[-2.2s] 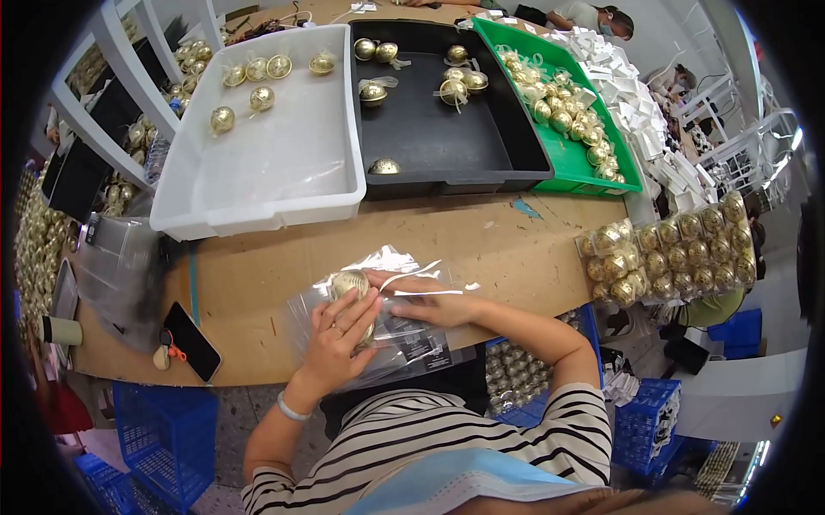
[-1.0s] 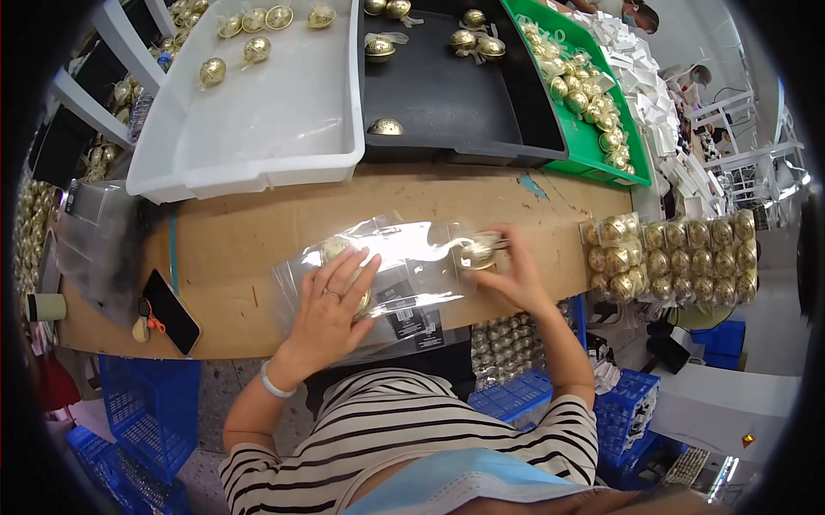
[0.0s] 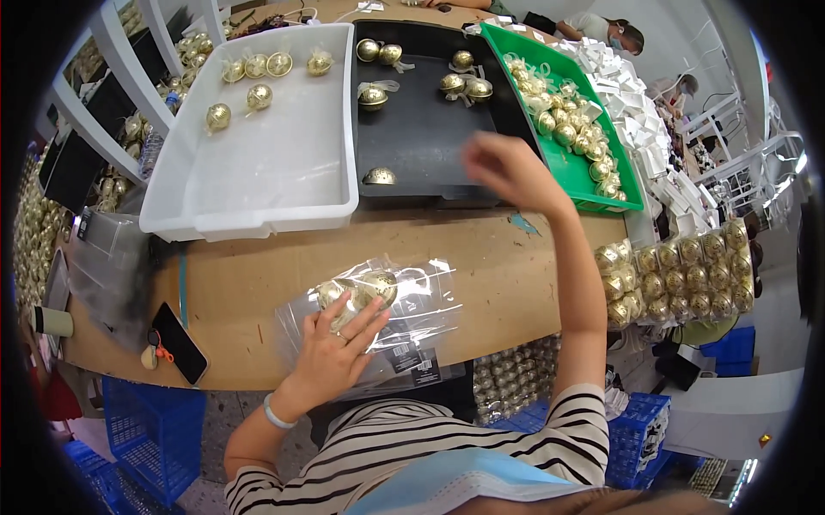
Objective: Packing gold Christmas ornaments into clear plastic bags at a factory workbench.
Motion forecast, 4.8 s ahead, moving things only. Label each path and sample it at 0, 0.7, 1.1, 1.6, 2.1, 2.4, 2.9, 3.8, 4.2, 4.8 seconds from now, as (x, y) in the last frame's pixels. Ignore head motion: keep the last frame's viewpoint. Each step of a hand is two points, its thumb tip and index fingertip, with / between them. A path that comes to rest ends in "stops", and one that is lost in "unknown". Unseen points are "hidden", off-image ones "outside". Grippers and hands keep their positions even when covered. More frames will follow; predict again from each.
gold ball ornament: (379, 178) (502, 190) (466, 289) (393, 317) (385, 323) stops
gold ball ornament: hidden hidden hidden hidden hidden (532, 121) (564, 128) (502, 269) (477, 295) (414, 274)
gold ball ornament: hidden hidden hidden hidden hidden hidden (569, 135) (520, 256) (519, 251) (508, 258)
left hand: (370, 353)/(388, 315) (371, 350)/(385, 311) (382, 345)/(384, 300) (379, 348)/(400, 323) (375, 353)/(398, 331) (376, 352)/(397, 332) (379, 347)/(402, 324) (387, 343)/(403, 317) (387, 338)/(412, 299) (386, 339)/(411, 297)
right hand: (472, 182)/(457, 164) (529, 184)/(504, 157) (456, 311)/(466, 269) (402, 329)/(386, 308) (542, 120)/(560, 99) (516, 128)/(521, 110) (552, 128)/(565, 119) (501, 271)/(506, 250) (473, 310)/(485, 273) (501, 264)/(509, 235)

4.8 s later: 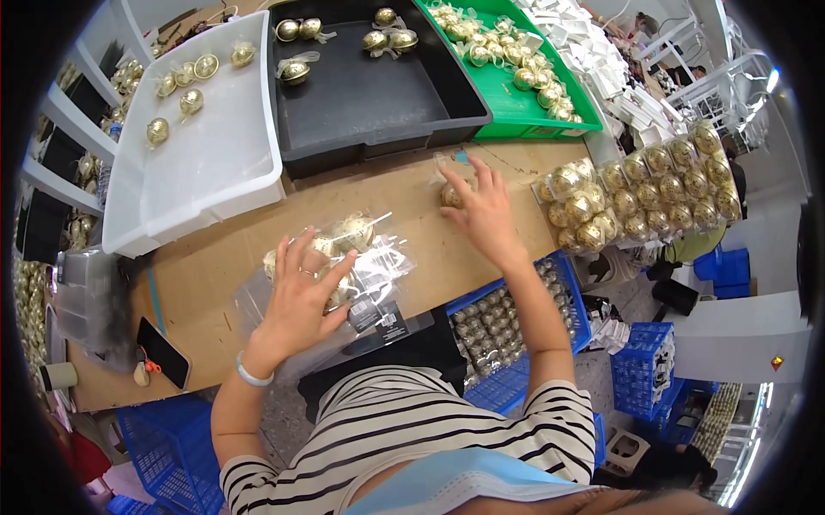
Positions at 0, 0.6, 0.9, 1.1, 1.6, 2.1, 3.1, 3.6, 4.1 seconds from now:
clear plastic ornament box: (335, 263) (336, 259) (335, 258) (335, 260) (334, 264) (304, 306) (304, 328) (310, 329) (316, 338)
gold ball ornament: (356, 233) (356, 233) (356, 233) (356, 233) (356, 233) (334, 296) hidden hidden hidden
gold ball ornament: (454, 196) (444, 208) (440, 223) (406, 241) (365, 268) (280, 314) (290, 334) (297, 338) (305, 346)
left hand: (343, 302)/(355, 254) (344, 304)/(354, 255) (342, 303)/(352, 254) (342, 302)/(354, 256) (343, 304)/(344, 253) (334, 343)/(266, 306) (311, 340)/(266, 315) (275, 330)/(222, 321) (292, 340)/(260, 367)
right hand: (449, 204)/(449, 173) (445, 224)/(452, 185) (436, 250)/(433, 219) (415, 247)/(418, 209) (389, 271)/(375, 252) (354, 332)/(333, 298) (348, 344)/(315, 290) (332, 358)/(309, 304) (347, 337)/(341, 323)

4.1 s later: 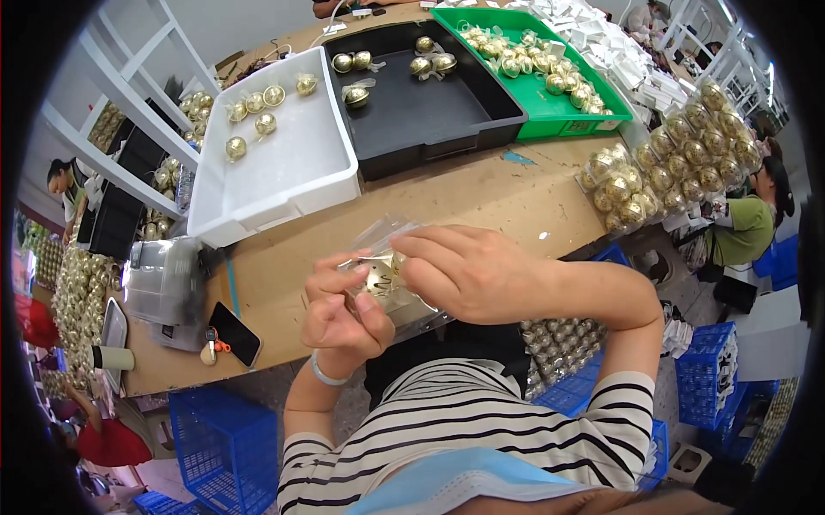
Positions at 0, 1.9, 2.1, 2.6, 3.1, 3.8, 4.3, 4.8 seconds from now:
clear plastic ornament box: (391, 283) (656, 184) (635, 170) stops
clear plastic ornament box: hidden (412, 284) (395, 281) (388, 277) (402, 281) (396, 279) (388, 261) (394, 267)
left hand: (369, 289)/(341, 295) (393, 271)/(363, 229) (381, 269)/(361, 236) (366, 243)/(355, 228) (420, 284)/(429, 251) (428, 318)/(421, 270) (356, 262)/(359, 202) (379, 275)/(360, 271)
right hand: (418, 288)/(413, 270) (669, 197)/(681, 200) (630, 183)/(666, 175) (416, 262)/(432, 222) (449, 291)/(431, 279) (428, 284)/(430, 245) (416, 296)/(431, 207) (430, 279)/(430, 240)

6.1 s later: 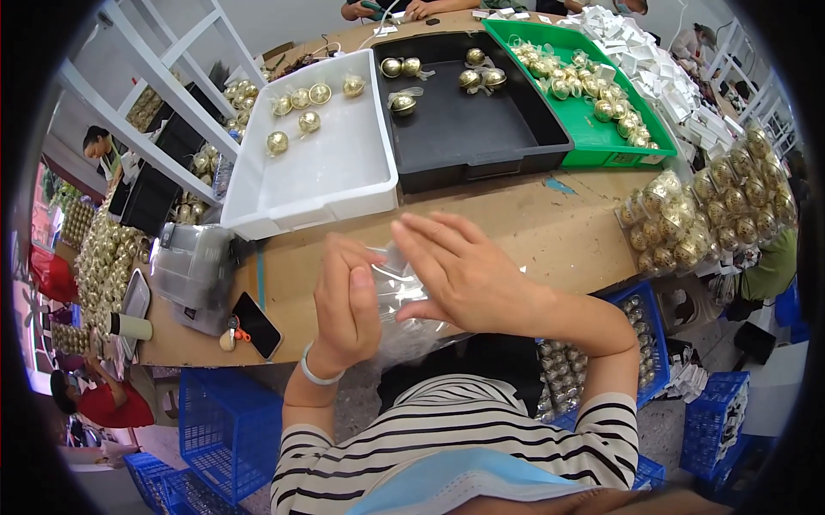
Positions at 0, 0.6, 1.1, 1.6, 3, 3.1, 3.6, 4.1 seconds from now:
clear plastic ornament box: (406, 296) (405, 303) (397, 305) (343, 265) (403, 285) (406, 285) (437, 277) (459, 274)
gold ball ornament: (309, 122) (309, 122) (309, 122) (309, 122) (314, 136) (370, 126) (526, 188) (548, 239)
gold ball ornament: (277, 143) (277, 143) (277, 143) (277, 143) (306, 142) (359, 133) (500, 197) (498, 191)
left hand: (363, 267)/(374, 273) (366, 296)/(371, 287) (434, 351)/(372, 336) (377, 324)/(381, 342) (422, 329)/(395, 291) (418, 321)/(397, 282) (423, 319)/(429, 287) (435, 320)/(435, 274)
right hand: (403, 312)/(399, 224) (423, 300)/(431, 288) (422, 313)/(425, 291) (420, 292)/(417, 288) (313, 158)/(300, 127) (363, 159)/(354, 117) (514, 195)/(524, 165) (548, 257)/(560, 216)

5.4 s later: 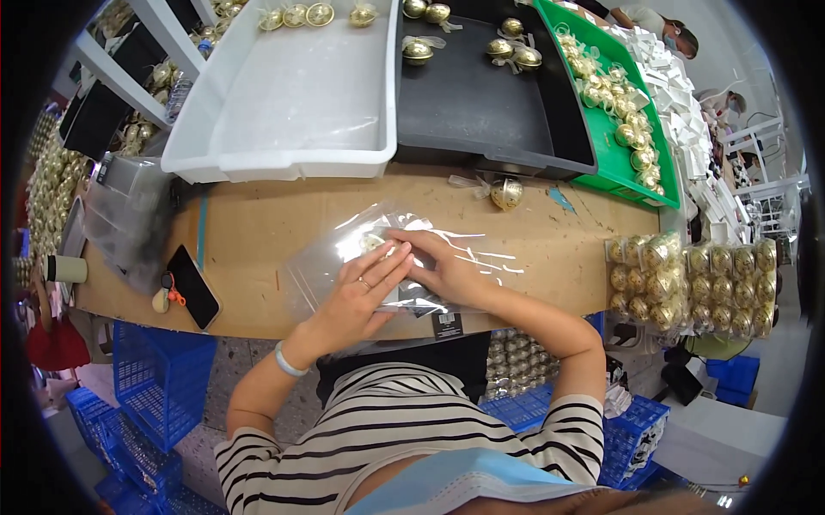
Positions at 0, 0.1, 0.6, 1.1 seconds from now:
gold ball ornament: (507, 193) (507, 193) (507, 193) (519, 213)
right hand: (402, 271)/(394, 233) (403, 267)/(396, 227) (512, 214)/(505, 188) (506, 230)/(511, 205)

